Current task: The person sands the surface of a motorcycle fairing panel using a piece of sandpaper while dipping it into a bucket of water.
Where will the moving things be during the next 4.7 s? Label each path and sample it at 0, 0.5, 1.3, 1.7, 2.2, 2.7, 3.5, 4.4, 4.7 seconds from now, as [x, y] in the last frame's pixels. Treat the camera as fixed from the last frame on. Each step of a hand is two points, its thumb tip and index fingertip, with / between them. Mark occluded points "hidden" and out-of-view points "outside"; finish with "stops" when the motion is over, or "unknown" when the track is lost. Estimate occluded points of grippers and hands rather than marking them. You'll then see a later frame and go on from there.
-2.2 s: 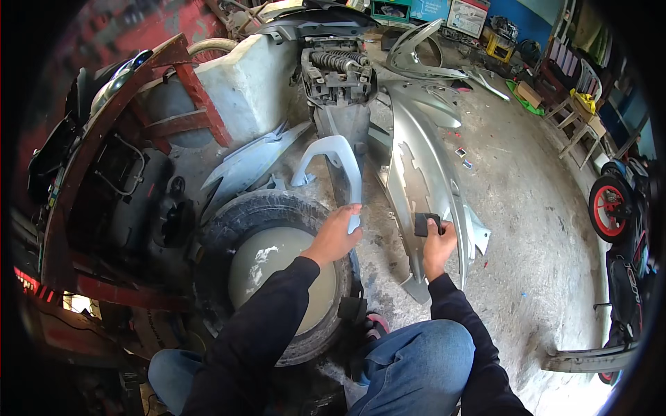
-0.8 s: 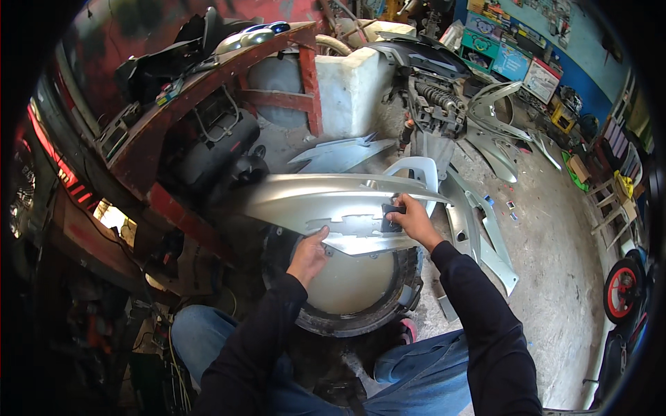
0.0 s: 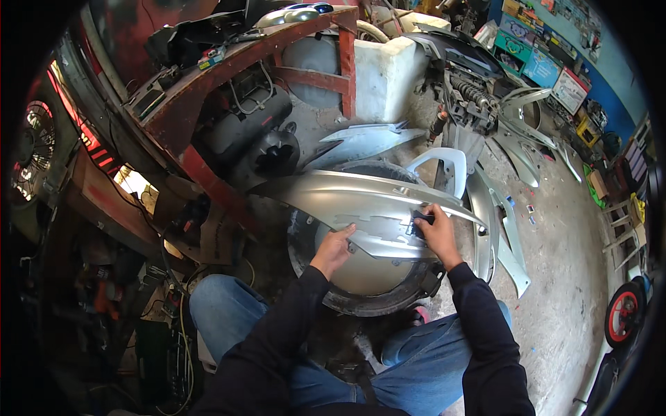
silver motorcycle fairing panel: [359, 209] [357, 209] [364, 214] [342, 214] [355, 213] [364, 217] [359, 215] stops
dark sandpaper piece: [423, 224] [401, 235] [430, 205] [390, 205] [399, 201] [426, 225] [393, 262] [383, 209] [382, 213]
left hand: [354, 222]/[358, 217] [344, 207]/[350, 205] [348, 230]/[359, 227] [350, 245]/[347, 251] [334, 244]/[319, 198] [333, 216]/[316, 203] [347, 248]/[334, 197] [335, 252]/[332, 206] [333, 254]/[330, 209]
right hand: [416, 219]/[426, 212] [400, 233]/[404, 226] [428, 203]/[429, 197] [388, 201]/[389, 193] [399, 200]/[398, 192] [424, 220]/[430, 216] [386, 250]/[382, 248] [380, 220]/[373, 200] [382, 225]/[376, 207]

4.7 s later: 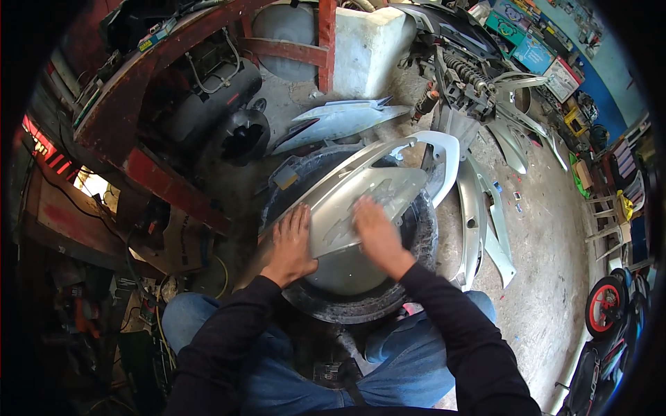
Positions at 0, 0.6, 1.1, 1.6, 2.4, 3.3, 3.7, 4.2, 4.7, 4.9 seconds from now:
dark sandpaper piece: [365, 207] [354, 211] [356, 212] [362, 204] [388, 189] [369, 200] [386, 191] [390, 188] stops
right hand: [366, 220]/[359, 200] [360, 223]/[350, 202] [362, 227]/[352, 206] [368, 219]/[362, 198] [382, 205]/[382, 182] [376, 207]/[378, 187] [378, 203]/[379, 186] [386, 197]/[391, 181] [382, 204]/[382, 184] [377, 204]/[378, 184]

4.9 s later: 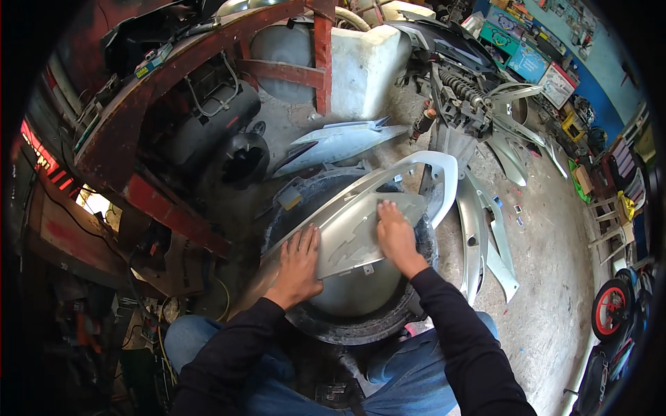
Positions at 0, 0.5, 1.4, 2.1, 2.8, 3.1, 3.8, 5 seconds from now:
dark sandpaper piece: [386, 209] [373, 216] [340, 250] [353, 234] [358, 228] [351, 239] [358, 226] [349, 250]
right hand: [376, 228]/[377, 207] [364, 237]/[365, 214] [350, 257]/[344, 236] [347, 258]/[345, 237] [352, 254]/[352, 232] [352, 255]/[351, 234] [351, 253]/[354, 232] [349, 265]/[347, 245]

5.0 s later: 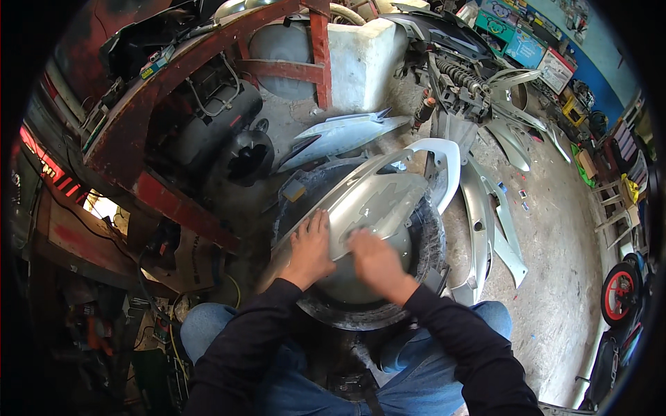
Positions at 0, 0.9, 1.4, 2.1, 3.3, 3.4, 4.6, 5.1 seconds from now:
dark sandpaper piece: [357, 237] [380, 215] [385, 211] [388, 219] [373, 232] [383, 223] [368, 234] [367, 236]
right hand: [357, 252]/[354, 232] [384, 226]/[377, 213] [389, 211]/[386, 197] [386, 214]/[386, 201] [371, 248]/[364, 235] [374, 245]/[369, 232] [365, 247]/[361, 234] [369, 243]/[367, 233]

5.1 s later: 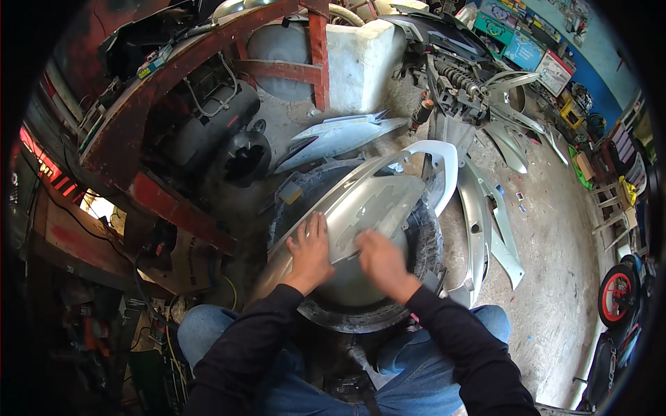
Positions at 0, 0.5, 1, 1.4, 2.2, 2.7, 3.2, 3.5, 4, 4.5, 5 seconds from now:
dark sandpaper piece: [364, 238] [359, 237] [362, 236] [344, 242] [346, 241] [343, 244] [360, 243] [366, 236] [364, 240] [377, 231] [382, 227]
left hand: [326, 262]/[319, 211] [326, 262]/[319, 212] [326, 262]/[319, 212] [325, 261]/[318, 213] [323, 265]/[318, 216] [324, 264]/[319, 214] [323, 263]/[318, 213] [322, 262]/[318, 212] [322, 265]/[317, 214] [317, 274]/[333, 224] [312, 274]/[333, 228]
right hand: [365, 245]/[363, 235] [357, 249]/[355, 237] [358, 251]/[356, 234] [351, 255]/[342, 236] [349, 255]/[342, 236] [352, 253]/[345, 233] [363, 251]/[360, 232] [363, 250]/[360, 234] [371, 245]/[366, 232] [385, 236]/[376, 224] [387, 234]/[379, 219]

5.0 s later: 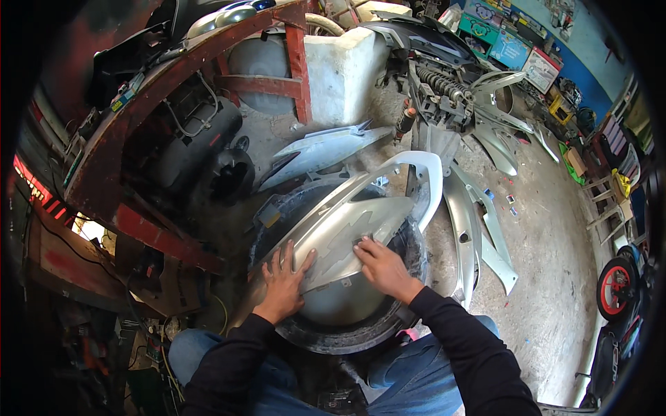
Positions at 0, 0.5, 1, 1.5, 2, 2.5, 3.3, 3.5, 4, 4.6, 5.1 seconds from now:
dark sandpaper piece: [364, 244] [360, 244] [365, 242] [370, 243] [369, 240] [371, 240] [381, 227] [375, 227] [373, 232] [376, 217] [365, 223]
right hand: [370, 252]/[361, 237] [371, 249]/[363, 235] [374, 248]/[367, 234] [374, 250]/[370, 233] [372, 246]/[368, 229] [374, 244]/[370, 229] [382, 234]/[378, 219] [380, 235]/[375, 219] [380, 236]/[375, 219] [370, 232]/[368, 214] [360, 242]/[355, 224]

